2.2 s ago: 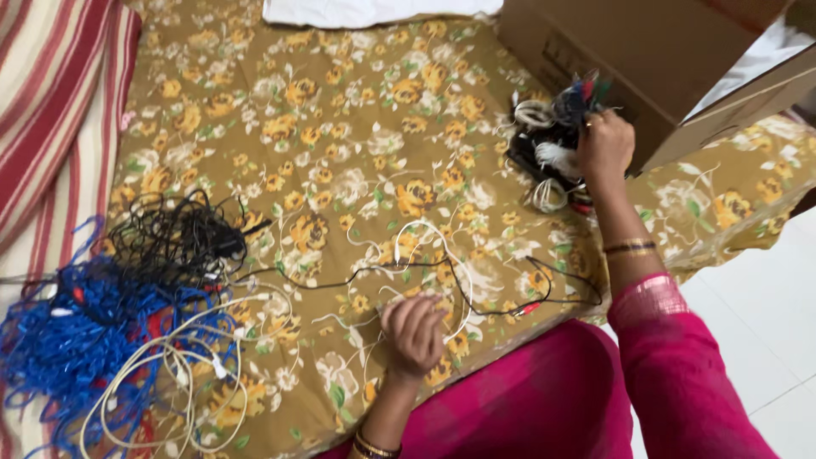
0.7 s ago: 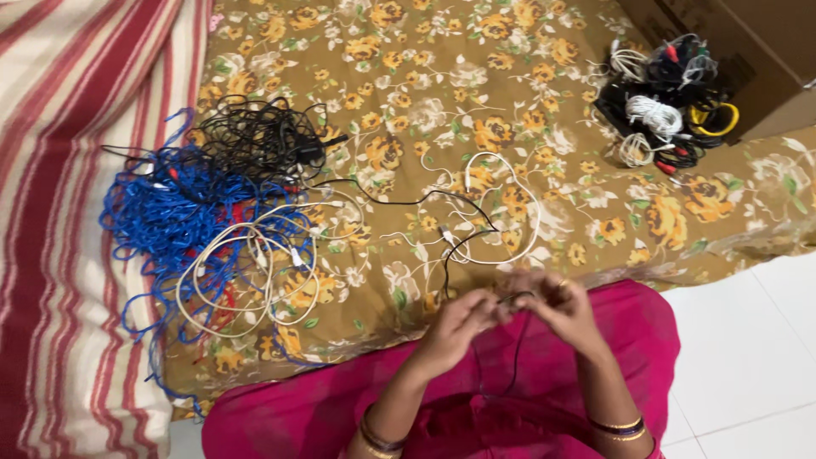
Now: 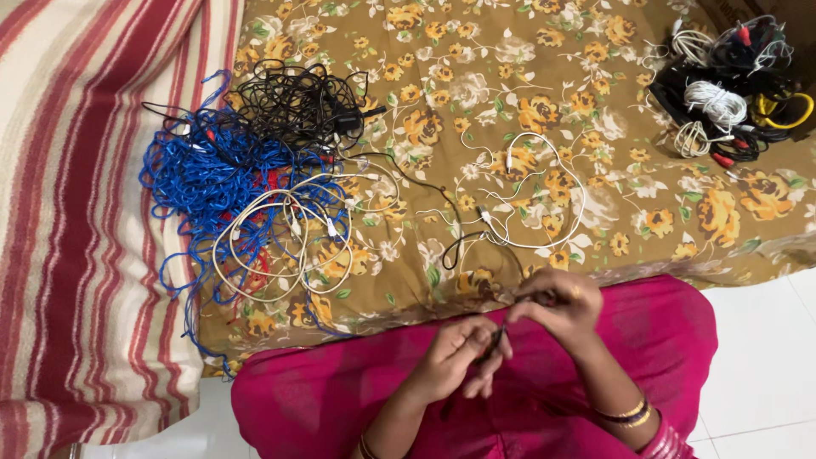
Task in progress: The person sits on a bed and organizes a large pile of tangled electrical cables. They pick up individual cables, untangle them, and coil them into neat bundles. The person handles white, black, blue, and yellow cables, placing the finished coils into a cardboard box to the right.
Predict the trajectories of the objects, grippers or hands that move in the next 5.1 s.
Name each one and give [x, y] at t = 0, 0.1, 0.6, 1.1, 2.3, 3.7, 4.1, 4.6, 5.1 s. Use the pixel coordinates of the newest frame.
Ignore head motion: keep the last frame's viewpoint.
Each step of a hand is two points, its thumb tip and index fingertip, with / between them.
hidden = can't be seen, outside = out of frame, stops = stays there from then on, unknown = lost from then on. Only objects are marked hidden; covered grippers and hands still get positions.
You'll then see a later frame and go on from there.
black cable with red plugs: [495, 319] [481, 325] [429, 287] [416, 269] [497, 312] [448, 296] [486, 350] [475, 310] [430, 286]
left hand: [485, 334]/[500, 354] [457, 341]/[478, 351] [417, 272]/[434, 274] [389, 259]/[403, 261] [490, 319]/[503, 330] [468, 304]/[457, 303] [460, 328]/[481, 350] [468, 316]/[481, 321] [444, 296]/[448, 288]
right hand: [514, 305]/[527, 295] [510, 301]/[507, 297] [482, 359]/[467, 340] [503, 328]/[495, 322] [513, 299]/[515, 292] [488, 351]/[491, 344] [509, 309]/[506, 306] [516, 285]/[521, 282] [479, 334]/[468, 327]

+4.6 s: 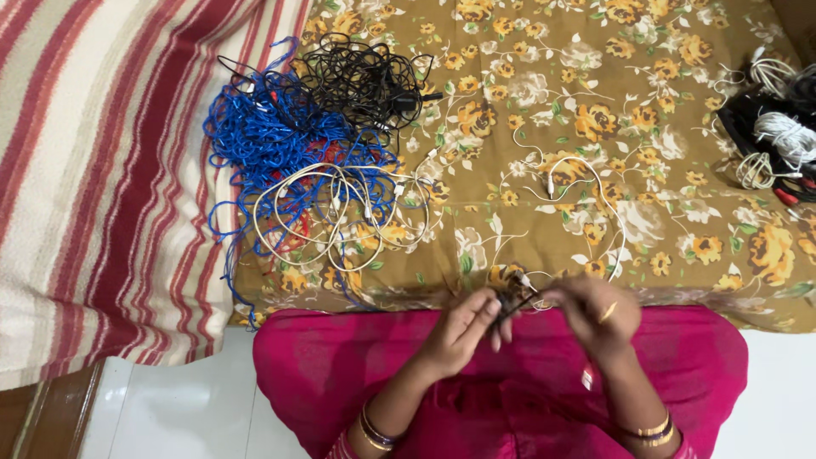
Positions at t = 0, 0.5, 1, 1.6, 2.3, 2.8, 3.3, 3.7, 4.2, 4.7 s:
black cable with red plugs: [506, 306] [463, 275] [505, 310] [510, 302] [511, 306] [510, 298] [503, 288] [497, 289] [522, 298] [537, 314]
left hand: [499, 311]/[510, 318] [478, 287]/[482, 280] [485, 305]/[502, 321] [514, 312]/[525, 315] [512, 323]/[508, 281] [499, 292]/[501, 270] [495, 285]/[491, 272] [491, 286]/[494, 279] [505, 303]/[515, 285] [527, 304]/[536, 298]
right hand: [552, 288]/[558, 286] [505, 331]/[496, 322] [524, 316]/[511, 296] [527, 312]/[525, 294] [533, 311]/[537, 295] [528, 299]/[522, 283] [517, 302]/[516, 287] [510, 301]/[521, 275] [538, 292]/[543, 282] [555, 288]/[550, 283]

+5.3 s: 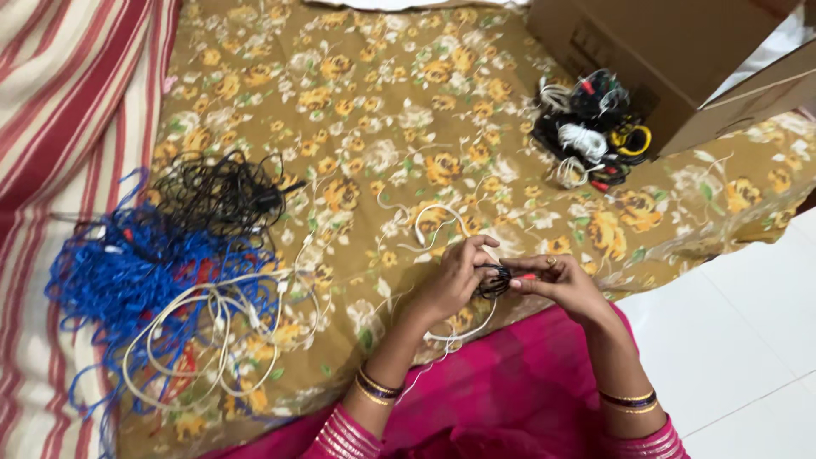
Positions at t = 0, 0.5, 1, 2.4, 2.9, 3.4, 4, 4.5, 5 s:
black cable with red plugs: [495, 279] [536, 141] [524, 103] [524, 118] stops
thin white string: [398, 210] [398, 210] [398, 210] [398, 210] [398, 210] [398, 210] [445, 181] [419, 221] [380, 276]
left hand: [488, 270]/[489, 243] [474, 188]/[462, 165] [432, 161]/[429, 155] [431, 229]/[427, 222] [433, 227]/[430, 221] [434, 228]/[429, 216] [445, 256]/[432, 235] [365, 264]/[364, 262] [359, 268]/[364, 265]
right hand: [518, 287]/[507, 268] [542, 149]/[546, 139] [510, 124]/[517, 112] [530, 127]/[543, 122] [532, 127]/[539, 129] [501, 235]/[503, 225] [447, 185]/[445, 181] [468, 212]/[468, 212] [397, 290]/[388, 272]

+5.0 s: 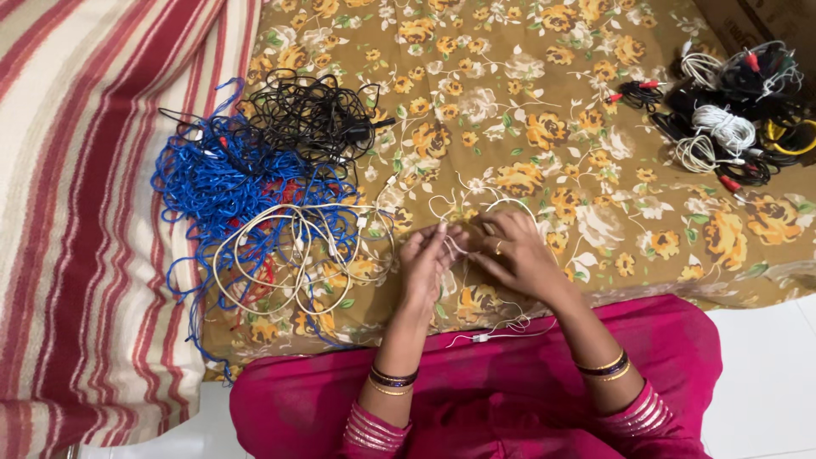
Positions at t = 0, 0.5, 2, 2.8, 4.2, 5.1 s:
thin white string: [453, 238] [452, 227] [524, 287] outside outside outside
left hand: [440, 227]/[443, 225] [436, 237]/[442, 229] [511, 266]/[518, 268] [627, 266]/[633, 240] [776, 236]/[789, 220] [570, 262]/[578, 254]
right hand: [478, 258]/[474, 238] [486, 185]/[489, 185] [544, 290]/[540, 288] outside outside [722, 212]/[741, 187]

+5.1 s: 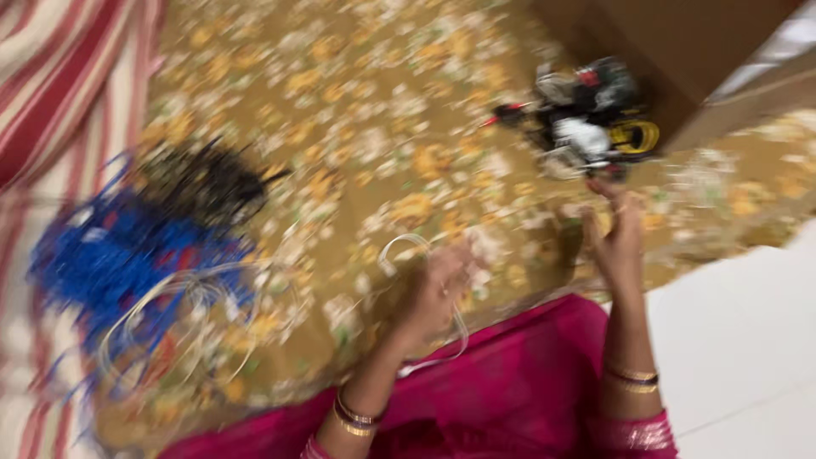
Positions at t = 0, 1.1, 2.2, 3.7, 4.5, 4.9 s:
short white cable: [440, 274] [410, 278] [378, 300] [416, 322] [428, 340] [411, 328]
left hand: [467, 278]/[475, 269] [383, 294]/[398, 289] [356, 301]/[369, 294] [413, 330]/[415, 316] [414, 337]/[419, 317] [398, 327]/[395, 316]
right hand: [588, 210]/[599, 186] [444, 301]/[432, 290] [432, 352]/[418, 328] [425, 358]/[418, 348] [446, 304]/[445, 310] [439, 321]/[425, 320]

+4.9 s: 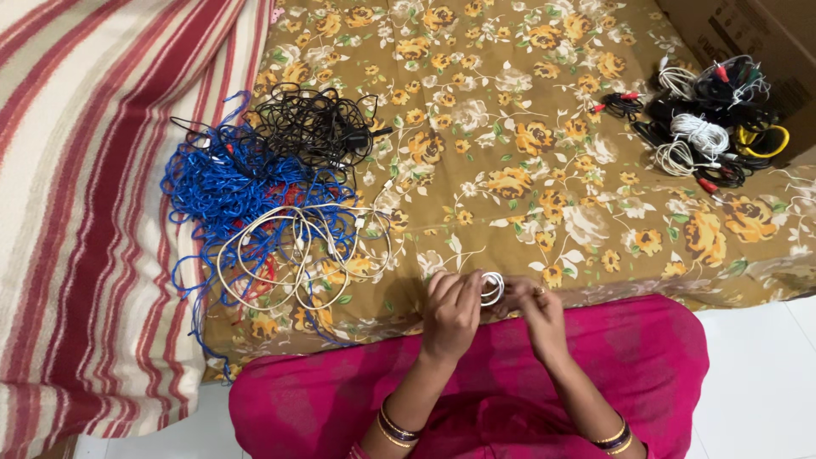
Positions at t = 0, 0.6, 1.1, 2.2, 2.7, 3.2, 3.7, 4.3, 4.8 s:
short white cable: [490, 288] [488, 290] [486, 295] [503, 293] [516, 276] [672, 150] [660, 114] hidden hidden
left hand: [481, 282]/[480, 271] [480, 287]/[470, 278] [474, 286]/[471, 282] [488, 295]/[488, 290] [510, 268]/[504, 265] [607, 190]/[604, 172] [587, 178]/[589, 169] [515, 169]/[540, 158] [331, 271]/[334, 257]
right hand: [516, 288]/[501, 286] [499, 293]/[493, 281] [506, 294]/[496, 286] [528, 279]/[523, 272] [541, 281]/[535, 266] [683, 159]/[691, 154] [678, 111]/[680, 103] [525, 192]/[532, 157] [391, 271]/[388, 256]

